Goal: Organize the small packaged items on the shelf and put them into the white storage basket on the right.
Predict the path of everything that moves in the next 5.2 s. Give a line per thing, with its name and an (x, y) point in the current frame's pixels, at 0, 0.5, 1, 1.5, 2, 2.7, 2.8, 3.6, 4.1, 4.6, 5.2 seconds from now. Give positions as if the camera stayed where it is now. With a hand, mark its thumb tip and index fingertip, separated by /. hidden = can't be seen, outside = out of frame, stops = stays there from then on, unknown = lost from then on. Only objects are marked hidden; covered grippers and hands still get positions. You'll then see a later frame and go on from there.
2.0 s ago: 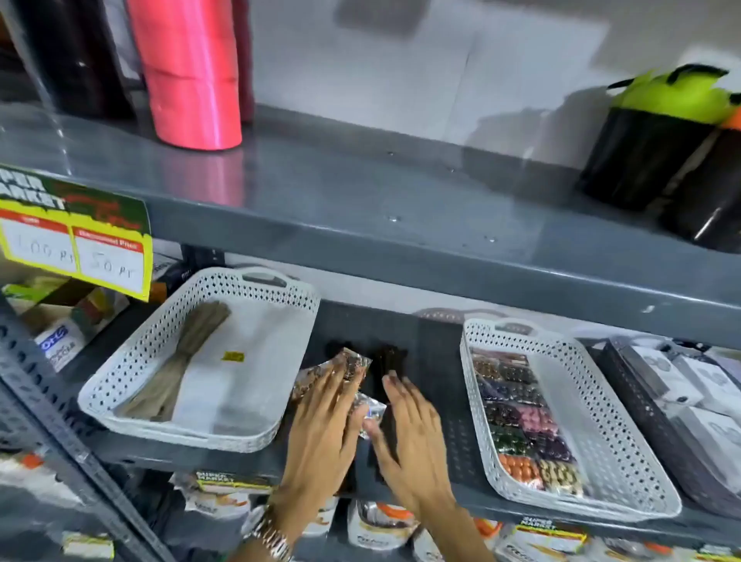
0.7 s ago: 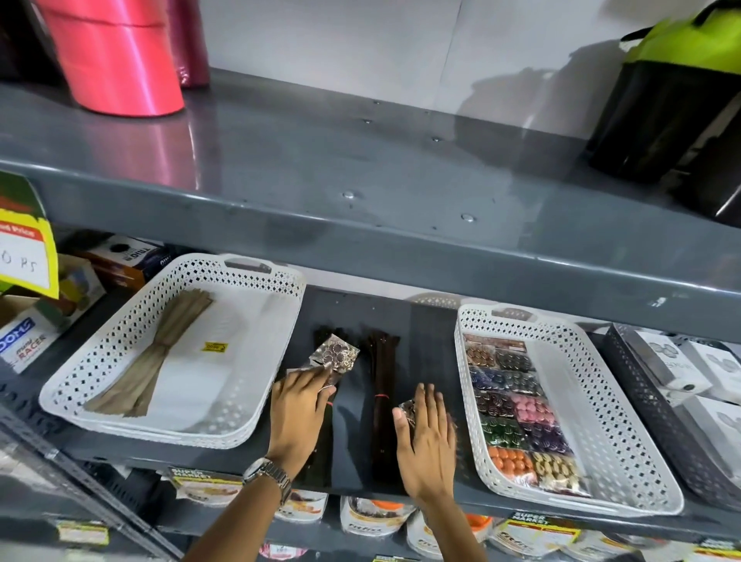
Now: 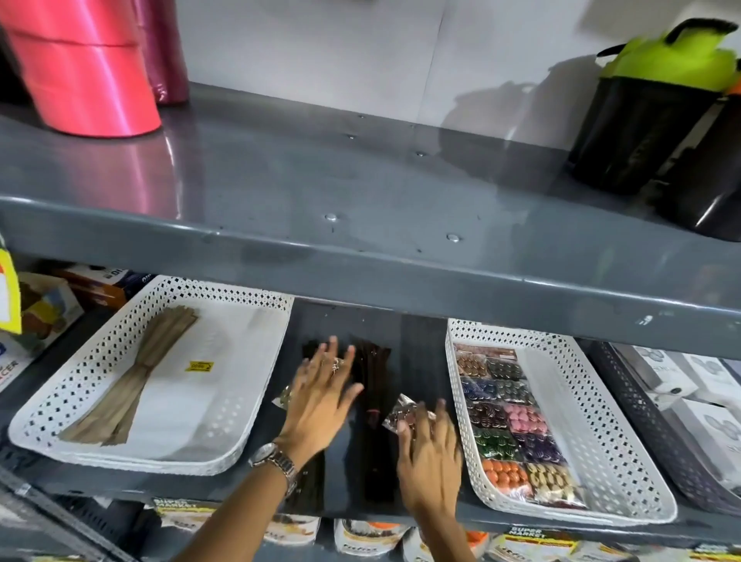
packet of gold buttons: (285, 397) (285, 397) (285, 397) (343, 406) (409, 417) (397, 412) (398, 412) (480, 397) (510, 465) (507, 458) (507, 474)
packet of maroon buttons: (336, 365) (335, 354) (404, 410) stops
dark green zipper bundle: (310, 446) (310, 446) (310, 446) (310, 446) (310, 446) (289, 390) (287, 392) (293, 404) stops
dark brown zipper bundle: (374, 417) (374, 417) (374, 417) (374, 417) (374, 417) (338, 405) (336, 400) (342, 395) stops
left hand: (355, 378)/(345, 357) (356, 376)/(346, 344) (384, 406)/(367, 357) (338, 402)/(331, 377) (407, 437)/(393, 366) (350, 429)/(336, 411) (352, 425)/(334, 414) (381, 439)/(361, 424) stops
right hand: (403, 420)/(420, 402) (408, 431)/(427, 391) (409, 443)/(423, 402) (405, 443)/(425, 403) (424, 437)/(422, 402) (394, 423)/(411, 412) (392, 425)/(413, 414) (503, 421)/(498, 393) (550, 489)/(527, 482) (512, 465)/(502, 450) (509, 467)/(510, 457)

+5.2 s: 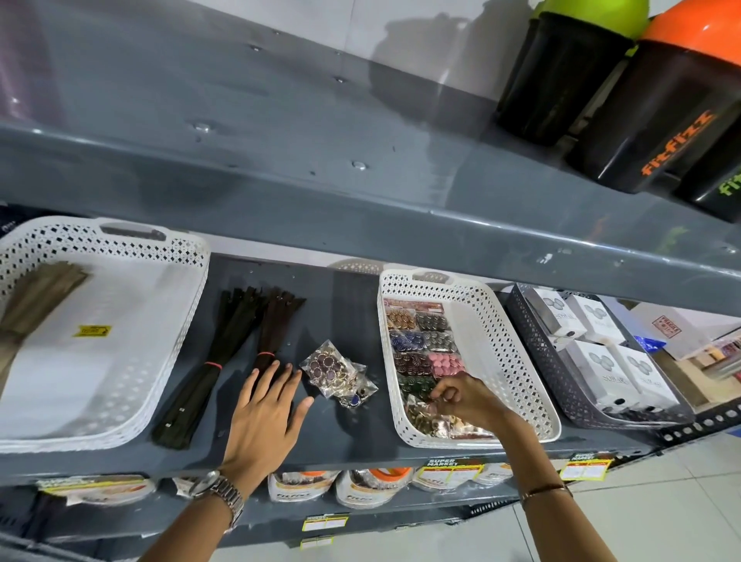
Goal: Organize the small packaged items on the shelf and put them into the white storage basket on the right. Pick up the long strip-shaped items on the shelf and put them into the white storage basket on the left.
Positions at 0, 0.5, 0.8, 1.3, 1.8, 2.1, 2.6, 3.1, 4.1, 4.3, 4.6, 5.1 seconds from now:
packet of maroon buttons: (329, 369) (321, 364) (355, 347) (470, 421) stops
packet of pale pink buttons: hidden (337, 378) (337, 378) (337, 378) (337, 378) (334, 364) (429, 379) (421, 384) stops
packet of blue buttons: (355, 389) (355, 389) (355, 389) (355, 389) (355, 389) (355, 389) (355, 389) (355, 389) (461, 388) stops
dark green zipper bundle: (212, 366) (212, 366) (212, 366) (212, 366) (212, 366) (212, 366) (212, 366) (212, 366) (212, 366) (212, 366) (230, 335) (237, 371)
left hand: (305, 397)/(288, 383) (305, 395)/(290, 389) (304, 395)/(289, 390) (311, 395)/(289, 386) (305, 392)/(289, 389) (303, 391)/(290, 387) (309, 394)/(291, 386) (306, 393)/(290, 388) (310, 398)/(293, 383) (311, 393)/(297, 381) (237, 329)/(215, 319) (245, 360)/(242, 352)
right hand: (429, 409)/(431, 400) (313, 360)/(318, 329) (351, 353)/(353, 335) (477, 416)/(489, 417) (337, 362)/(352, 338) (326, 363)/(329, 340) (432, 369)/(435, 365) (349, 360)/(357, 339) (454, 378)/(466, 380) (441, 357)/(461, 361) (307, 324)/(302, 341) (260, 335)/(256, 352)

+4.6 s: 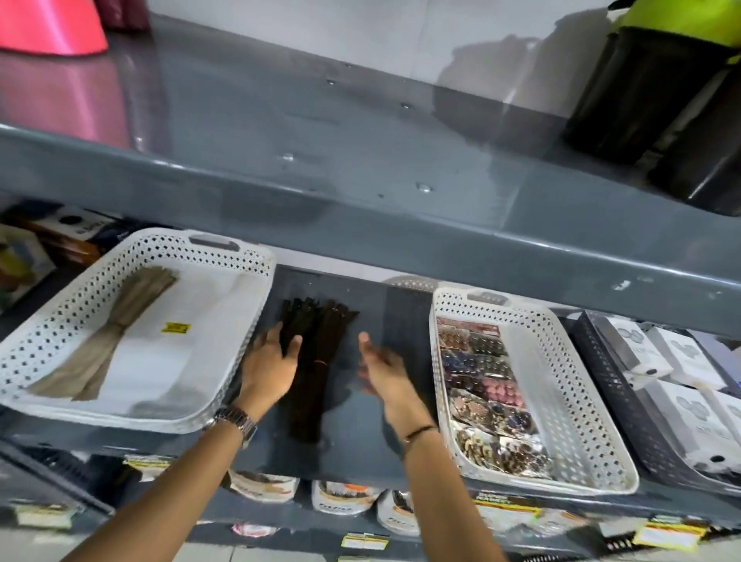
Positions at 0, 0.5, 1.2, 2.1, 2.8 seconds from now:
dark green zipper bundle: (289, 342) (293, 377) (154, 315) (163, 337) (156, 336)
dark brown zipper bundle: (320, 365) (318, 375) (202, 304) (222, 343) (219, 338)
left hand: (296, 337)/(277, 326) (301, 367)/(299, 359) (160, 297)/(161, 281) (187, 339)/(180, 312) (174, 345)/(181, 310)
right hand: (360, 337)/(355, 354) (316, 344)/(311, 360) (216, 276)/(210, 277) (201, 360)/(217, 327) (186, 363)/(212, 329)

